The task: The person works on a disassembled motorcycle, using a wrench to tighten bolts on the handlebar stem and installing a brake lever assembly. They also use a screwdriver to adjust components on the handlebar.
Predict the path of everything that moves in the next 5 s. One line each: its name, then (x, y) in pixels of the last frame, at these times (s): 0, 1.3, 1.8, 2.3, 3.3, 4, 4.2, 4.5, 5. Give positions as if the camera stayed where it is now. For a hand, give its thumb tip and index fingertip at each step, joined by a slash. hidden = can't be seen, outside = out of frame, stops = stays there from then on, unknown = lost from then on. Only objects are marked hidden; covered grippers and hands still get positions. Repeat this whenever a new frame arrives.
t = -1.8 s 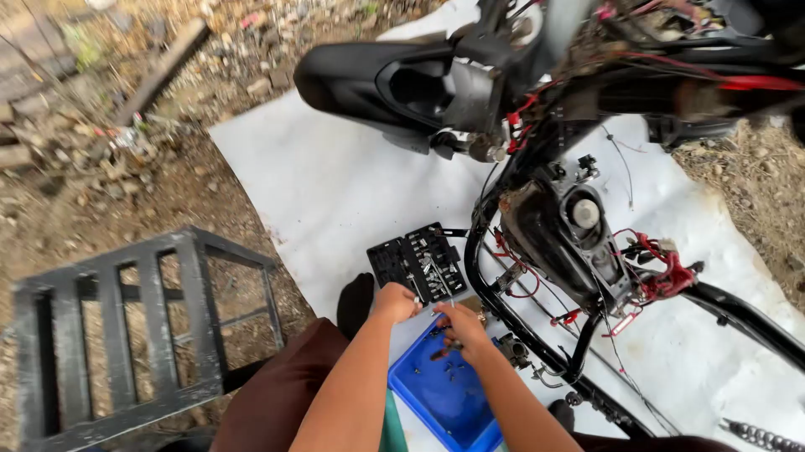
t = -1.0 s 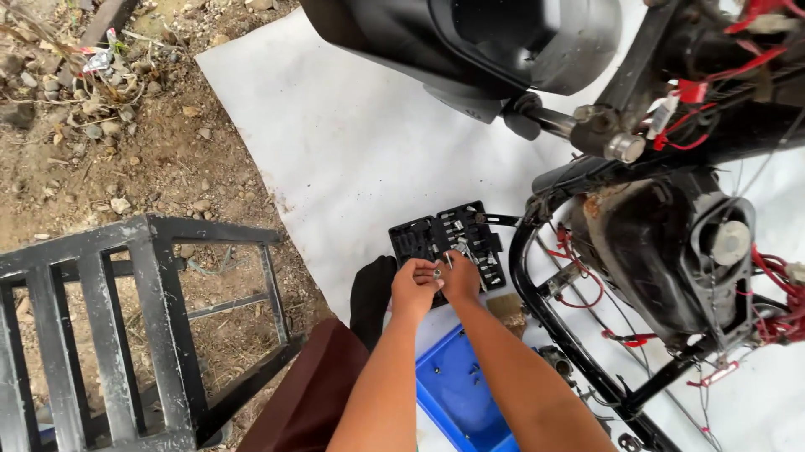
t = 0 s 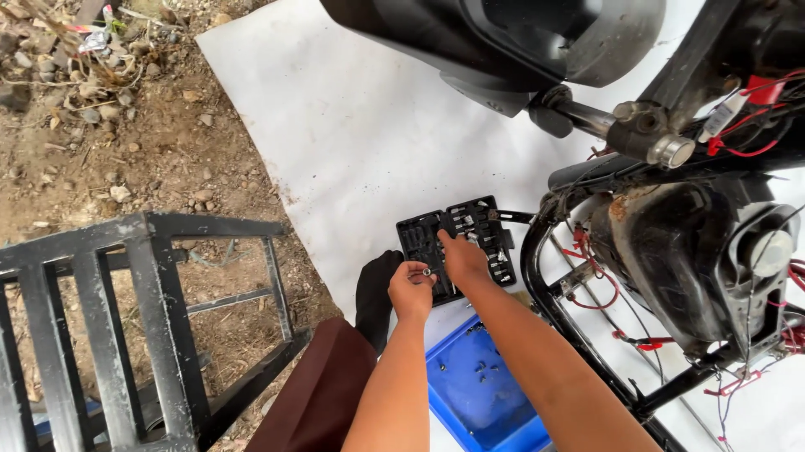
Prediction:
ratchet wrench with red-black handle: hidden (478, 318) (574, 389) outside outside outside outside outside outside
small metal spanner: (420, 274) (459, 277) (553, 325) outside hidden hidden hidden hidden hidden
left hand: (434, 278)/(426, 269) (462, 277)/(466, 272) (573, 325)/(572, 324) outside unknown
right hand: (450, 254)/(442, 235) (478, 274)/(480, 275) (602, 346)/(593, 344) outside outside outside outside outside outside

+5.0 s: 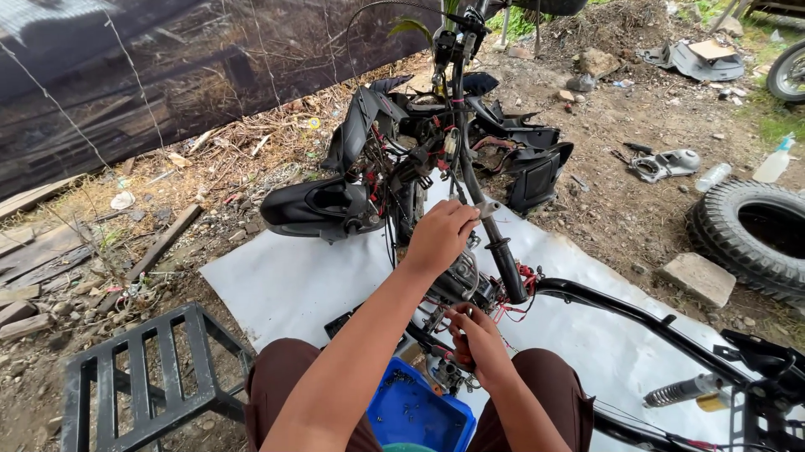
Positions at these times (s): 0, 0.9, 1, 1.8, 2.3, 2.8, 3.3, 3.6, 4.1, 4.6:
ratchet wrench with red-black handle: (462, 342) (517, 299) (514, 299) (533, 268) (529, 247) (533, 245) (544, 268) (539, 230) (527, 220) (504, 215)
right hand: (453, 314)/(453, 317) (520, 262)/(504, 246) (517, 258)/(503, 241) (585, 251)/(565, 237) (593, 212)/(558, 206) (599, 210)/(560, 198) (611, 224)/(540, 213) (570, 204)/(542, 190) (502, 214)/(504, 213) (489, 222)/(495, 217)

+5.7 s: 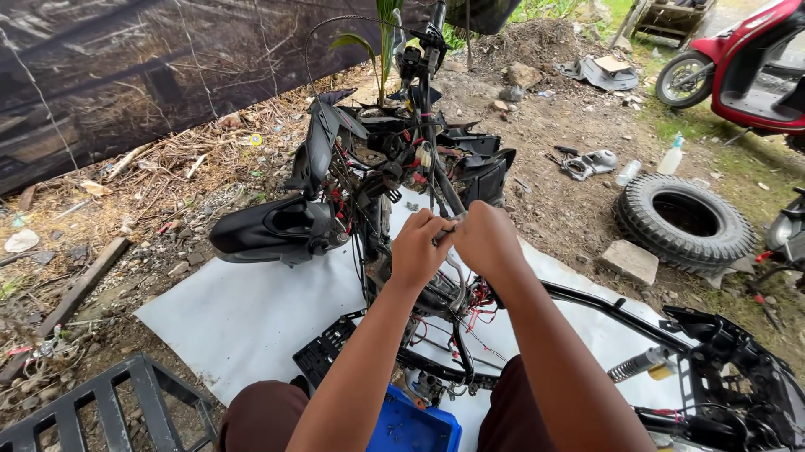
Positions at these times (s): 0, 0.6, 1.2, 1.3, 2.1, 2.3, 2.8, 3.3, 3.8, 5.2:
ratchet wrench with red-black handle: hidden hidden hidden hidden hidden hidden (499, 221) (485, 264) (471, 259) (484, 234)
right hand: (460, 226)/(473, 233) (460, 224)/(474, 231) (457, 229)/(466, 229) (458, 231)/(467, 230) (451, 224)/(465, 225) (450, 225)/(465, 224) (445, 238)/(459, 227) (475, 258)/(479, 219) (461, 273)/(467, 258) (481, 243)/(499, 240)

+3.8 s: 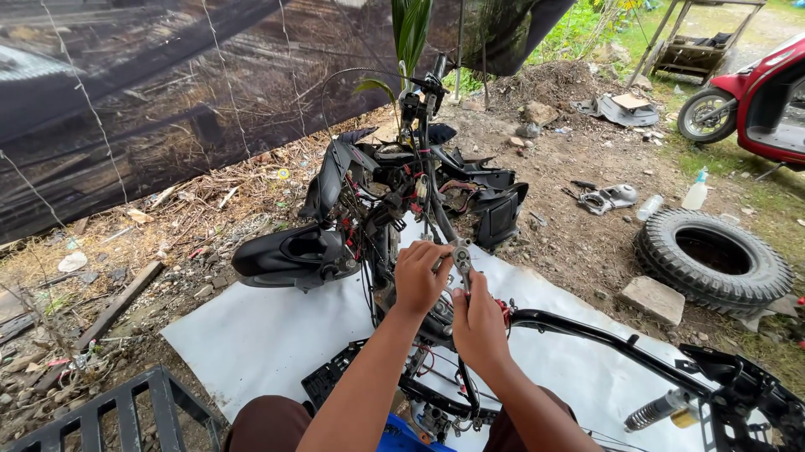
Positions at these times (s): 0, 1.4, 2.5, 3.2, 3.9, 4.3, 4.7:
ratchet wrench with red-black handle: (467, 276) (480, 253) (479, 251) (464, 271) (477, 254) (461, 264) (471, 248)
right hand: (456, 290)/(464, 276) (477, 262)/(495, 259) (473, 261)/(489, 254) (456, 275)/(470, 297) (466, 264)/(487, 261) (450, 273)/(458, 292) (478, 248)/(485, 244)

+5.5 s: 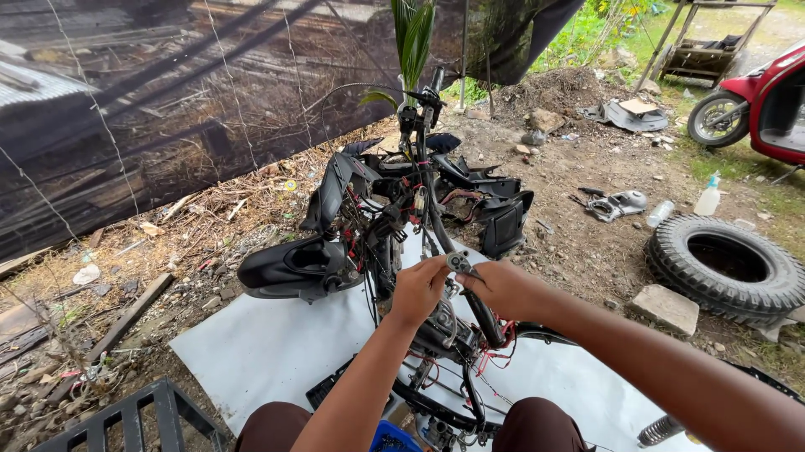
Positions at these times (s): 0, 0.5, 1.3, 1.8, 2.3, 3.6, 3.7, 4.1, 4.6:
ratchet wrench with red-black handle: (470, 271) (471, 261) (471, 261) (463, 275) (470, 270) (473, 266) (478, 269) (468, 289) (474, 277)
right hand: (459, 278)/(479, 291) (468, 271)/(485, 255) (471, 261)/(482, 257) (454, 290)/(464, 285) (469, 279)/(482, 270) (473, 270)/(480, 253) (480, 279)/(481, 256) (459, 298)/(467, 308) (477, 284)/(487, 274)

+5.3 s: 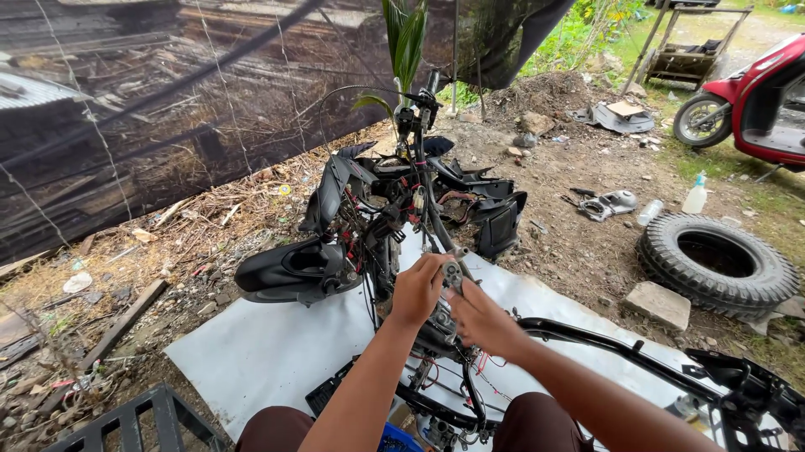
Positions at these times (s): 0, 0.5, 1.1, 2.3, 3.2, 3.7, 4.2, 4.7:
ratchet wrench with red-black handle: (457, 284) (475, 269) (471, 263) (477, 268) (475, 267) (477, 274) (469, 285) (485, 271)
right hand: (448, 297)/(447, 304) (475, 267)/(492, 265) (464, 270)/(476, 264) (467, 272)/(487, 273) (467, 281)/(482, 272) (476, 276)/(484, 259) (478, 293)/(478, 297) (519, 273)/(519, 277)

